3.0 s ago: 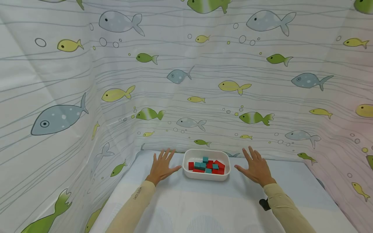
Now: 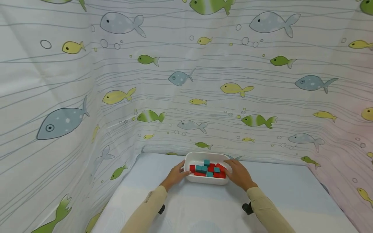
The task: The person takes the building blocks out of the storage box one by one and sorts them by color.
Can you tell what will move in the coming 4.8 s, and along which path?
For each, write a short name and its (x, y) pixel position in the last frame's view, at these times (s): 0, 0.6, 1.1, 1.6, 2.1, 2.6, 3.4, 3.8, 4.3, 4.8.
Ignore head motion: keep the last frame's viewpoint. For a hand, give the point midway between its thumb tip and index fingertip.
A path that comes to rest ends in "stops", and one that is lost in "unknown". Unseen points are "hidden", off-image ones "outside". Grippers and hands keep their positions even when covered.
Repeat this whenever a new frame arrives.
teal cube block: (217, 170) (216, 169) (217, 169) (215, 166) (208, 168) (196, 181) (192, 193) stops
right hand: (221, 167) (212, 169) (214, 171) (211, 167) (202, 171) (190, 182) (187, 193) (187, 194) (187, 190) (196, 174)

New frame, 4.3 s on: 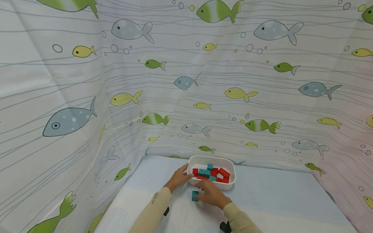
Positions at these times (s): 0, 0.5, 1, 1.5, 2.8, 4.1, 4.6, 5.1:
teal cube block: (213, 179) (213, 179) (213, 179) (213, 179) (209, 173) (202, 197) stops
right hand: (190, 192) (199, 177) (208, 178) (210, 180) (203, 175) (197, 197) (196, 198) (197, 192)

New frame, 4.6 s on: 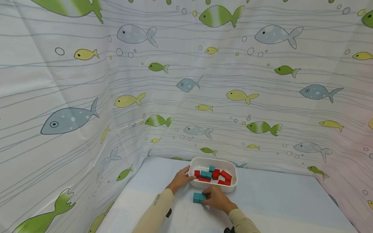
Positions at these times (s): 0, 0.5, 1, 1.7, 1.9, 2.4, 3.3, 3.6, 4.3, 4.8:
teal cube block: (209, 175) (209, 175) (209, 175) (209, 175) (209, 175) (208, 174) (210, 172) (210, 173) (211, 190) (210, 198)
right hand: (198, 199) (198, 193) (202, 176) (204, 175) (204, 175) (204, 176) (204, 173) (204, 174) (204, 191) (203, 198)

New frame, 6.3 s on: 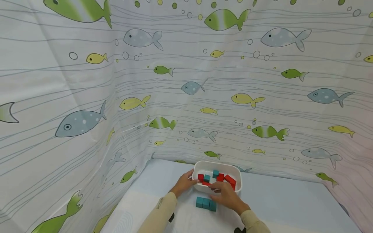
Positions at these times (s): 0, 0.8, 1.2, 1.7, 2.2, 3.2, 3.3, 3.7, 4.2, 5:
teal cube block: (207, 178) (207, 178) (207, 178) (207, 178) (207, 177) (219, 184) (220, 186) (221, 200) (220, 205) (220, 207)
right hand: (204, 193) (204, 175) (204, 177) (205, 179) (206, 178) (219, 184) (220, 186) (220, 201) (219, 206) (218, 208)

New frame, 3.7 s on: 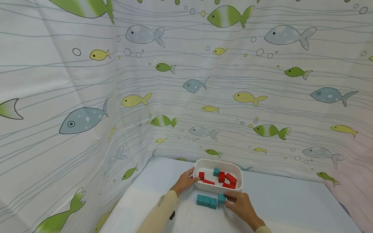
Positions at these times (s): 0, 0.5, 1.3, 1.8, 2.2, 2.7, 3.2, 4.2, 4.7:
teal cube block: (221, 198) (221, 203) stops
right hand: (221, 199) (220, 204) (219, 206) (218, 206) (216, 192) (216, 173) (213, 169) (215, 175) (215, 172)

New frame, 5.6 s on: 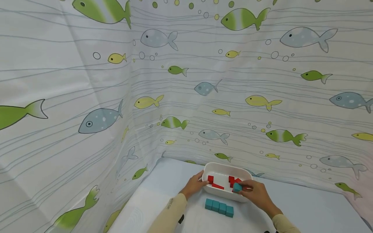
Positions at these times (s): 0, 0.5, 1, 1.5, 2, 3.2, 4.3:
teal cube block: (237, 188) (238, 204) (239, 211) (237, 213) stops
right hand: (236, 189) (236, 206) (236, 212) (235, 215) (229, 213) (227, 201) (227, 183)

